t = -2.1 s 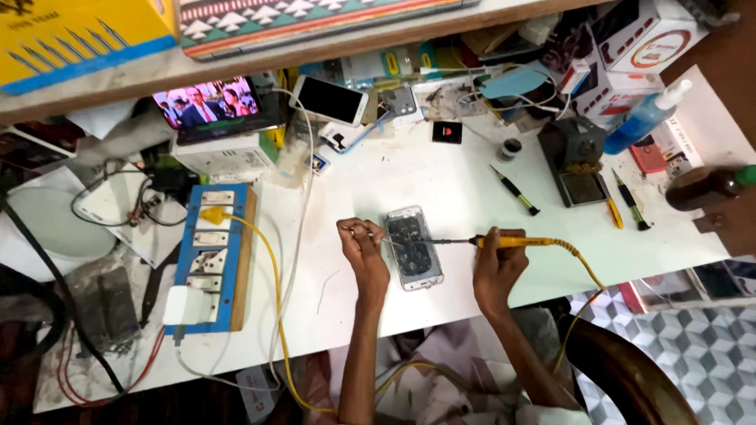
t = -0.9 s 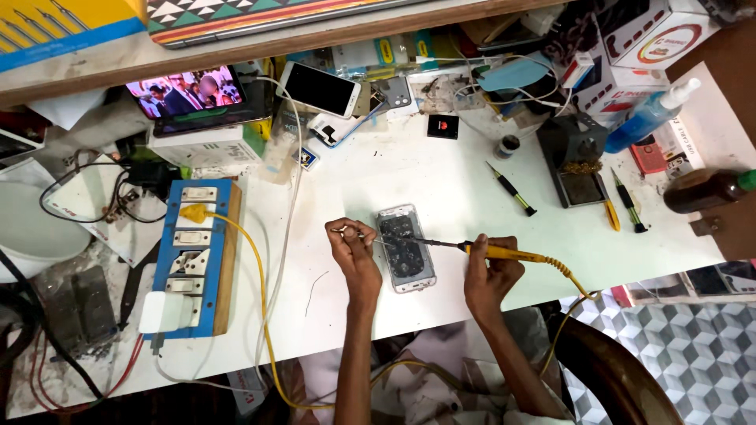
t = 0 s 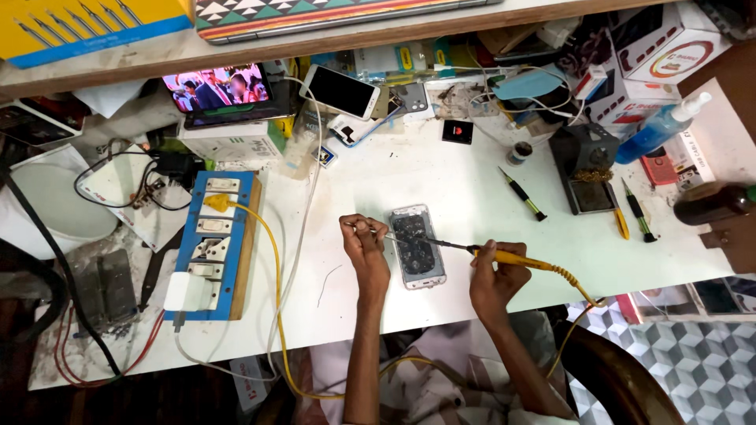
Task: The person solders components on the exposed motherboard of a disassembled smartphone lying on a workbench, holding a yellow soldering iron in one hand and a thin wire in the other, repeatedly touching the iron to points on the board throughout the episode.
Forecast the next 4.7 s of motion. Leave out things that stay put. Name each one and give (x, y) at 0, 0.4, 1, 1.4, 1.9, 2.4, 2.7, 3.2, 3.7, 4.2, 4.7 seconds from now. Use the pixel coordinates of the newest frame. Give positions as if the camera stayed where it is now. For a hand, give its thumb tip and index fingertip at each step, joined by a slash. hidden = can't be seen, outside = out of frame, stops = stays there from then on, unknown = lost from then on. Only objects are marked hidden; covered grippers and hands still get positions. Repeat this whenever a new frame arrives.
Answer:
yellow soldering iron: (500, 256) (499, 256) (512, 255) (512, 257) (510, 255) (513, 254) (512, 251) (499, 270) (493, 278) (504, 265) (522, 248)
right hand: (487, 241)/(490, 249) (491, 242)/(493, 249) (507, 240)/(503, 250) (508, 242)/(504, 250) (506, 241)/(503, 249) (510, 238)/(506, 246) (508, 236)/(503, 245) (490, 257)/(499, 261) (483, 267)/(491, 266) (493, 252)/(497, 255) (525, 236)/(516, 241)

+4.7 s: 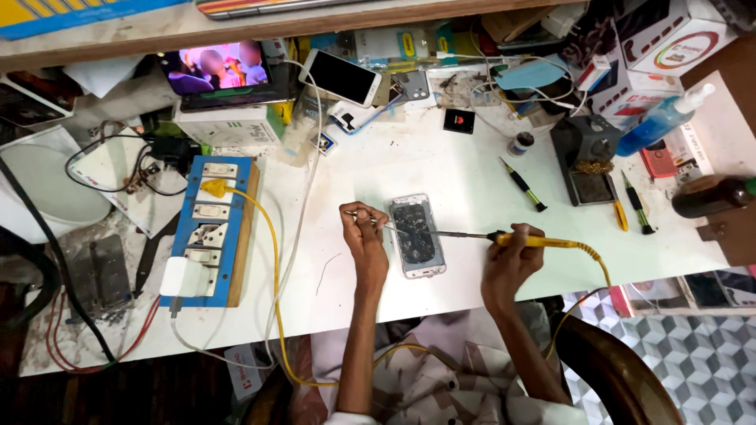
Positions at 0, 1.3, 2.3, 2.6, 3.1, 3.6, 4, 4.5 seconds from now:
yellow soldering iron: (520, 240) (520, 241) (505, 258) (507, 259) (517, 237) (519, 239) (517, 241) (504, 248)
right hand: (522, 228)/(514, 232) (520, 227)/(513, 235) (496, 248)/(502, 250) (503, 247)/(509, 250) (518, 224)/(513, 233) (522, 224)/(514, 234) (521, 225)/(515, 238) (498, 236)/(499, 242)

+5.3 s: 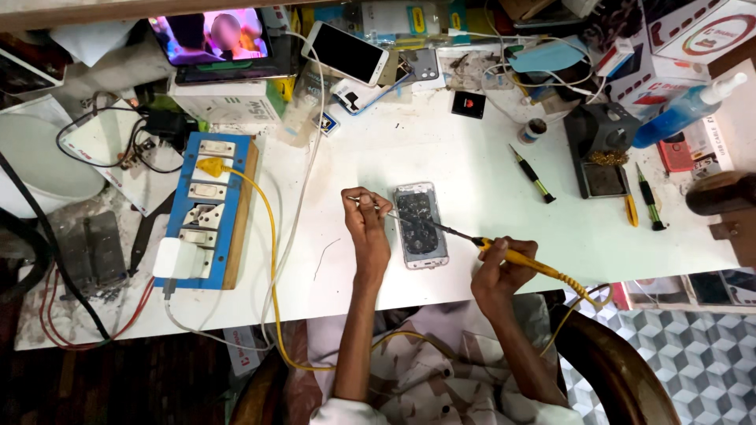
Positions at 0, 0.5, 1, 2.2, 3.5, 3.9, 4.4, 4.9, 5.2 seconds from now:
yellow soldering iron: (504, 253) (525, 229) (525, 226) (524, 242) (530, 239) (525, 238) (525, 243) (519, 243) (516, 251)
thin metal wire: (383, 210) (377, 211) (382, 210) (385, 214) (389, 217) (388, 219) stops
left hand: (365, 194)/(372, 198) (361, 195)/(367, 198) (364, 195)/(370, 198) (371, 195)/(371, 199) (380, 203)/(376, 206) (378, 204)/(376, 208) (379, 216)/(376, 219) (381, 214)/(377, 213) (381, 215)/(376, 213)
right hand: (498, 240)/(504, 246) (526, 219)/(519, 223) (517, 217)/(518, 216) (532, 228)/(518, 243) (536, 225)/(524, 238) (533, 222)/(517, 235) (532, 229)/(519, 245) (523, 227)/(515, 242) (524, 232)/(517, 244)

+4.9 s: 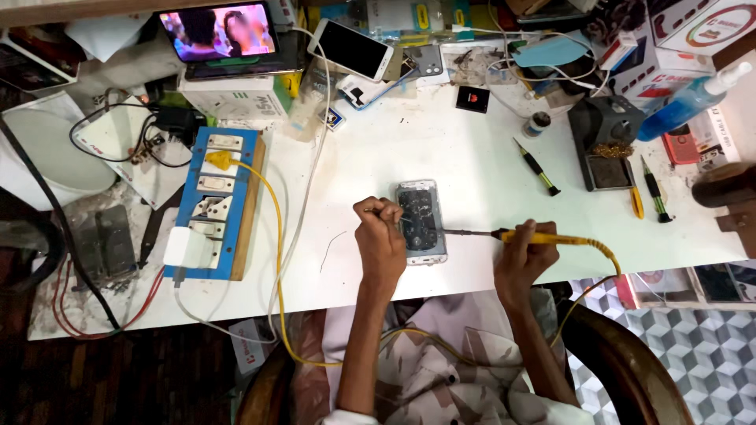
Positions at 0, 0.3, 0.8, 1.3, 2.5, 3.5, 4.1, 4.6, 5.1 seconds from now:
yellow soldering iron: (524, 237) (521, 246) (548, 241) (640, 103) (695, 152) (535, 242) stops
thin metal wire: (395, 217) (393, 219) (390, 209) (381, 211) (377, 215) (384, 215) stops
left hand: (386, 210)/(382, 209) (386, 210)/(381, 208) (383, 201)/(380, 201) (370, 199)/(368, 203) (365, 204)/(362, 205) (374, 203)/(370, 207) stops
right hand: (528, 222)/(520, 237) (529, 227)/(522, 239) (561, 225)/(545, 240) (644, 82)/(632, 96) (722, 143)/(686, 150) (535, 226)/(523, 240) (531, 228)/(520, 244) stops

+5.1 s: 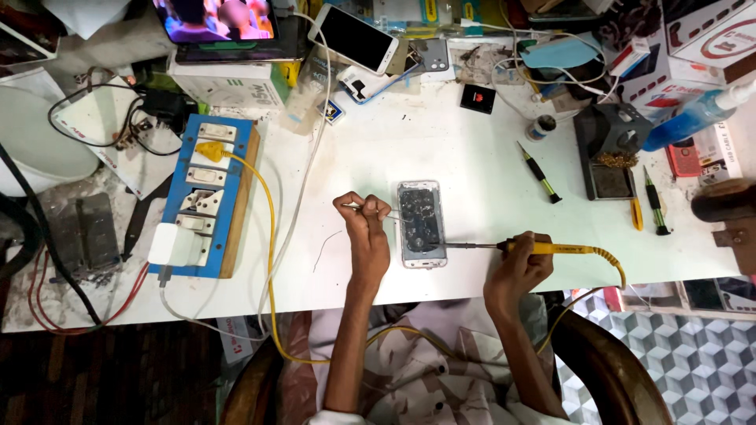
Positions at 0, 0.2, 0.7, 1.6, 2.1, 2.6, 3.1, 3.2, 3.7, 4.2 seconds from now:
yellow soldering iron: (530, 248) (528, 249) (519, 243) (510, 236) (510, 234) (509, 230) (514, 234) stops
right hand: (531, 234)/(518, 251) (527, 235)/(515, 249) (518, 230)/(507, 240) (507, 221)/(495, 235) (505, 221)/(495, 232) (504, 218)/(494, 231) (508, 219)/(497, 234) stops

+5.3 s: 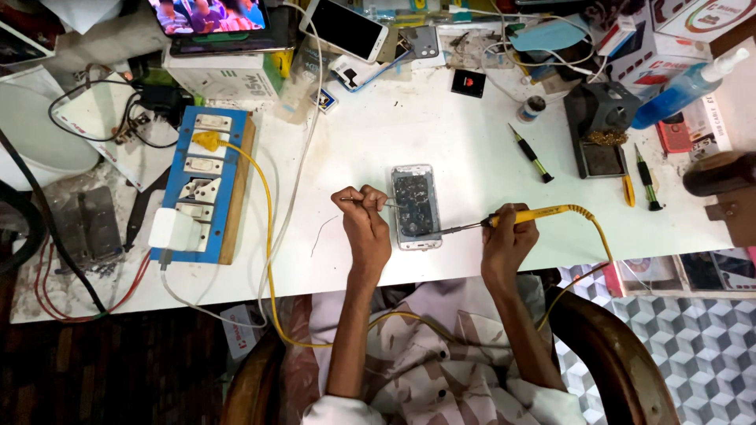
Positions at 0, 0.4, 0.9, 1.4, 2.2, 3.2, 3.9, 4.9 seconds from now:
yellow soldering iron: (512, 217) (508, 217) (517, 218) (528, 215) (523, 218) (517, 225) stops
right hand: (509, 205)/(498, 218) (505, 202)/(493, 220) (514, 206)/(503, 222) (531, 200)/(518, 217) (522, 207)/(521, 211) (512, 216)/(516, 217) stops

